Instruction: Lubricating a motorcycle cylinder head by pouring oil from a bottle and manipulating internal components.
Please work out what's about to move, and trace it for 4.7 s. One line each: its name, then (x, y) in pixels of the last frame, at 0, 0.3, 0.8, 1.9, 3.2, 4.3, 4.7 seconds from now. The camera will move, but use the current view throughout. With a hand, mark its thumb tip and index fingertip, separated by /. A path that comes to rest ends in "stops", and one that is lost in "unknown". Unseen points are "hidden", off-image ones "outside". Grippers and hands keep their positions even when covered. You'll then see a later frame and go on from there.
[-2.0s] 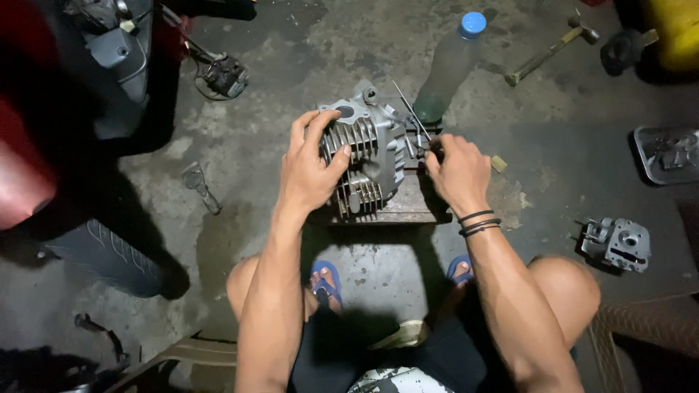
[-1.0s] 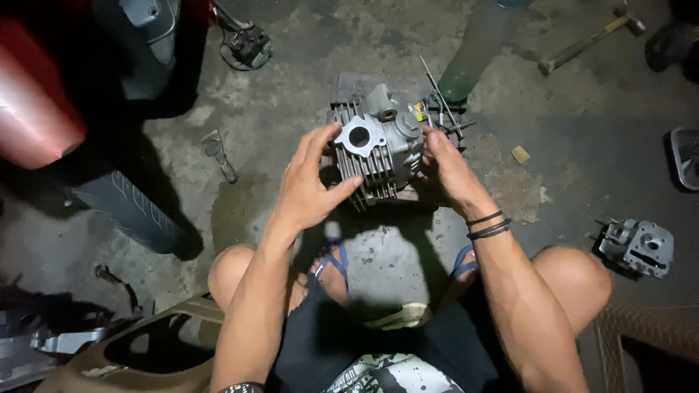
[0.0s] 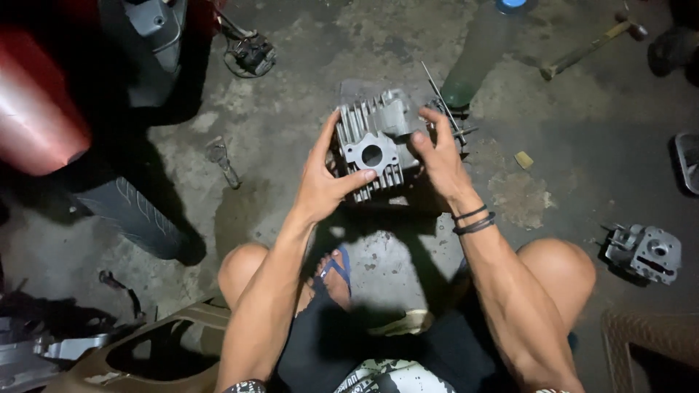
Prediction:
finned silver cylinder head: (374, 142) (371, 106) (363, 93) (359, 101) (357, 96) stops
plastic bottle with blue cap: (478, 55) (478, 55) (478, 55) (521, 78) (463, 185) (463, 184) (459, 188)
left hand: (382, 173)/(341, 109) (370, 155)/(330, 86) (357, 137)/(320, 67) (357, 135)/(320, 66) (350, 127)/(316, 58) stops
right hand: (410, 131)/(421, 108) (414, 107)/(411, 74) (398, 89)/(406, 59) (522, 47)/(543, 37) (455, 173)/(472, 144) (460, 163)/(470, 148) (453, 163)/(466, 157)

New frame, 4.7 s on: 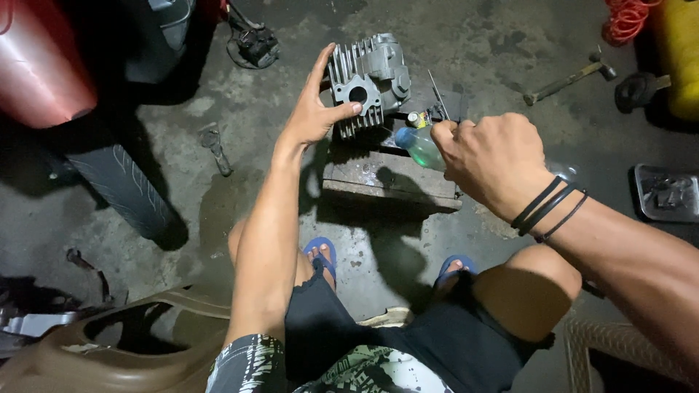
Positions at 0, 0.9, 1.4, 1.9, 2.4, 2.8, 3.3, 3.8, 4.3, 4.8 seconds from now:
plastic bottle with blue cap: (464, 156) (460, 160) (461, 160) (465, 160) (466, 159) (471, 163) (472, 163) (463, 162) (479, 152) (469, 55)
right hand: (454, 145)/(467, 139) (448, 145)/(458, 140) (451, 146)/(460, 136) (458, 143)/(466, 140) (459, 143)/(466, 138) (463, 146)/(471, 139) (463, 147)/(469, 139) (449, 147)/(456, 138) (457, 159)/(493, 123) (453, 66)/(493, 26)

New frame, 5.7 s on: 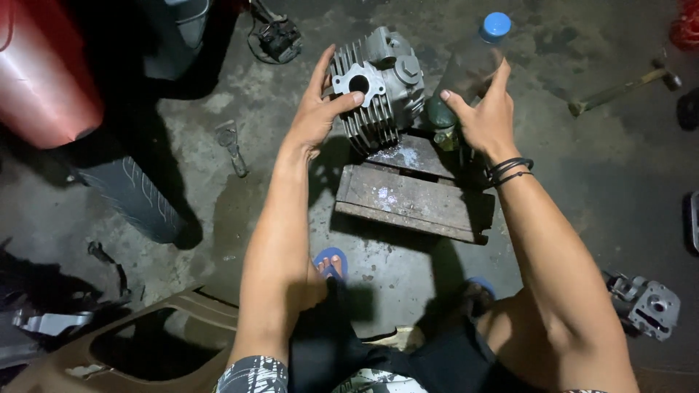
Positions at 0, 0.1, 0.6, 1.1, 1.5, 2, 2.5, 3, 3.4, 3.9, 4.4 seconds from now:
finned silver cylinder head: (376, 90) (375, 88) (378, 84) (377, 83) (377, 83) (376, 78) (374, 72) (371, 68) (368, 64) (358, 66) (359, 64)
left hand: (358, 103)/(333, 47) (357, 102)/(334, 46) (357, 88)/(335, 42) (355, 83)/(333, 42) (381, 135)/(328, 48) (380, 116)/(333, 45) (375, 91)/(327, 31) (367, 68)/(325, 26) (363, 62)/(322, 23) (349, 63)/(310, 29) (351, 62)/(309, 32)
right hand: (448, 98)/(490, 52) (448, 98)/(495, 49) (481, 64)/(546, 9) (492, 63)/(533, 19) (488, 65)/(523, 27) (493, 75)/(526, 37) (519, 77)/(543, 46) (533, 84)/(542, 62) (545, 86)/(549, 68) (559, 91)/(565, 73) (545, 90)/(552, 72)

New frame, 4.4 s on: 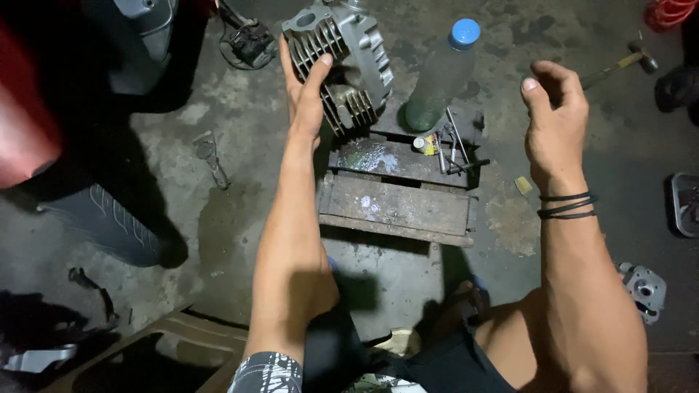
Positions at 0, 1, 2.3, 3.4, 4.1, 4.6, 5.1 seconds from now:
finned silver cylinder head: (337, 66) (340, 70) (351, 159) (357, 154) stops
short dark metal rod tool: hidden hidden hidden hidden (484, 136) (474, 155) (369, 190)
left hand: (328, 64)/(283, 34) (333, 71)/(282, 42) (346, 158)/(301, 116) (362, 152)/(310, 109) (350, 158)/(316, 110) (357, 169)/(311, 121) (357, 165)/(313, 113)
right hand: (529, 86)/(536, 67) (532, 90)/(537, 70) (480, 144)/(483, 136) (443, 137)/(455, 141) (499, 148)/(502, 146) (493, 156)/(492, 140) (384, 204)/(382, 196)

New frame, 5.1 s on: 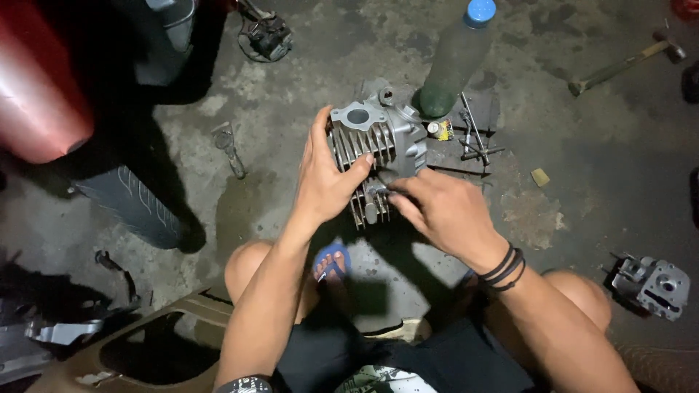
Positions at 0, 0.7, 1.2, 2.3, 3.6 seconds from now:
right hand: (398, 198)/(396, 189) (385, 193)/(384, 182) (385, 185)/(394, 179) (384, 192)/(389, 193) (380, 188)/(390, 188)

